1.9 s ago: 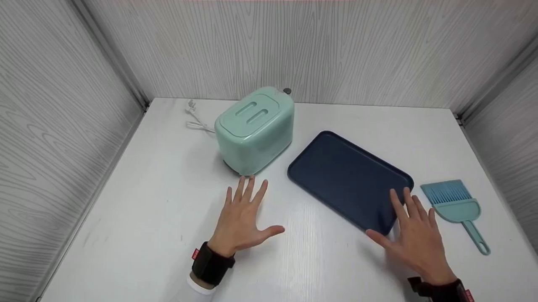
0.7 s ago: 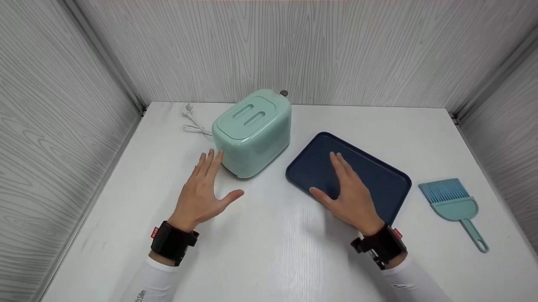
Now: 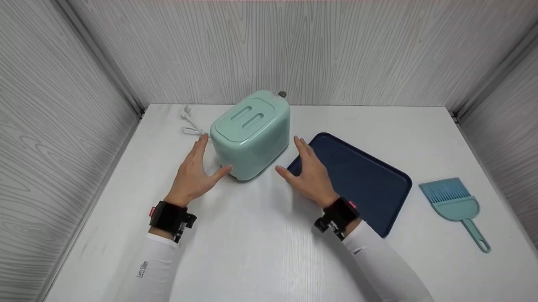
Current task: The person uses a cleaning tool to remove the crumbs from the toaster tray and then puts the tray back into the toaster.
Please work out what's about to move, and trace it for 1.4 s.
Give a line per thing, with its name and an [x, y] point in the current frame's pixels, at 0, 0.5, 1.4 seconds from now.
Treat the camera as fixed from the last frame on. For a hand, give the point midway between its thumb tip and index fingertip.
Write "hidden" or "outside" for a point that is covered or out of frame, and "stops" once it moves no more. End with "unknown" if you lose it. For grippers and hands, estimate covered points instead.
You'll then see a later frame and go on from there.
left hand: [215, 147] [217, 136] [222, 136]
right hand: [282, 148] [261, 139] [257, 139]

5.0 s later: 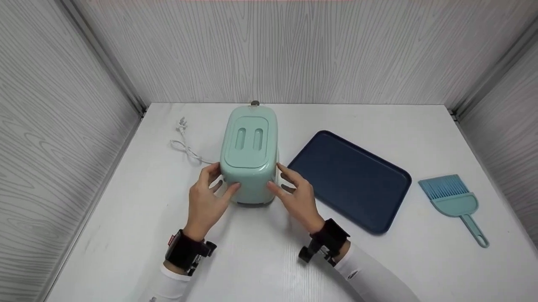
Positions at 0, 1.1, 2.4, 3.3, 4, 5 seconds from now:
left hand: [227, 170] [236, 165] [238, 167] unknown
right hand: [270, 170] [257, 205] [252, 202] [251, 203] [252, 204] [250, 207]

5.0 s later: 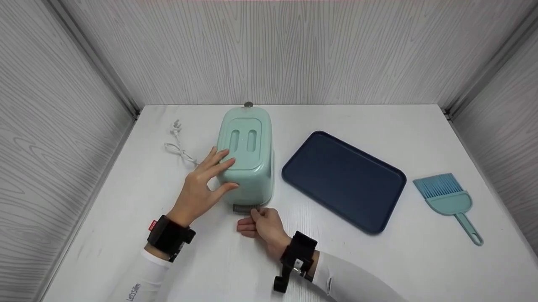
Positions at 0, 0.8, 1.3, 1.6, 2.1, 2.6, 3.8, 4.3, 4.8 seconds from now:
metal crumb tray with gray handle: [244, 209] [244, 212] [244, 211] [244, 212] [244, 216] [244, 220] [244, 226] [243, 230] [243, 234]
right hand: [245, 209] [249, 210] [252, 204] [251, 205] [251, 210] [251, 219] [250, 236] [248, 246] [249, 253]

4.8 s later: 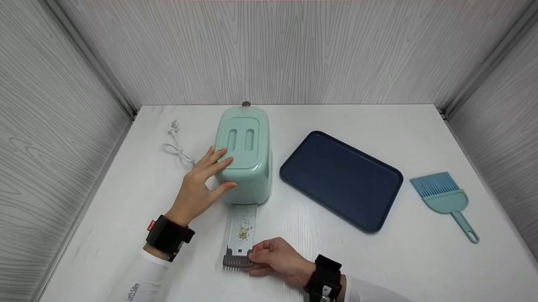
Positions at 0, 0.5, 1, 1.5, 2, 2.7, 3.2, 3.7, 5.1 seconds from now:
metal crumb tray with gray handle: [241, 234] [242, 239] [245, 242] [255, 242] [269, 239] [295, 224] [309, 211] [320, 199] [327, 181]
right hand: [247, 252] [249, 261] [252, 266] [262, 265] [276, 262] [298, 247] [311, 232] [321, 220] [328, 200]

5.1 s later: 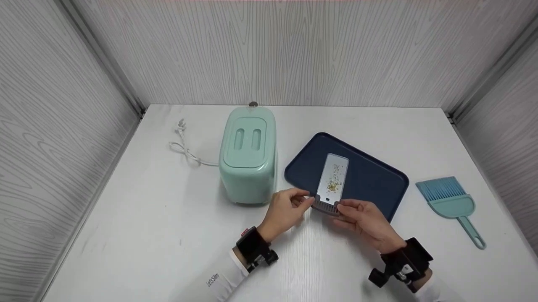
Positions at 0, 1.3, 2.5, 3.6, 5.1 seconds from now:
teal hand brush: [451, 205] [451, 205] [451, 205] [450, 206] [456, 180]
right hand: [333, 201] [348, 192] [443, 191] [462, 224] [467, 189]

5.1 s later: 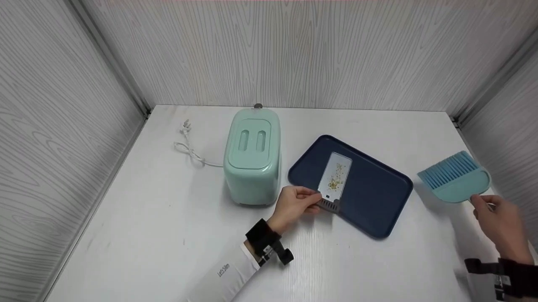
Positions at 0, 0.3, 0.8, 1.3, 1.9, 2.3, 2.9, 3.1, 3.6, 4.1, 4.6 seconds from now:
metal crumb tray with gray handle: [335, 180] [335, 177] [336, 174] [334, 171] [334, 174] [332, 185] [327, 178] [328, 173] [332, 169] stops
teal hand brush: [461, 184] [442, 173] [412, 165] [391, 162] [365, 157] [357, 163] [358, 168] [361, 167] [366, 166] [372, 162] [377, 159]
left hand: [316, 191] [317, 188] [317, 183] [315, 178] stops
right hand: [472, 194] [451, 184] [423, 177] [403, 169] [377, 163] [369, 168] [369, 170] [372, 170] [377, 168] [383, 166] [387, 164]

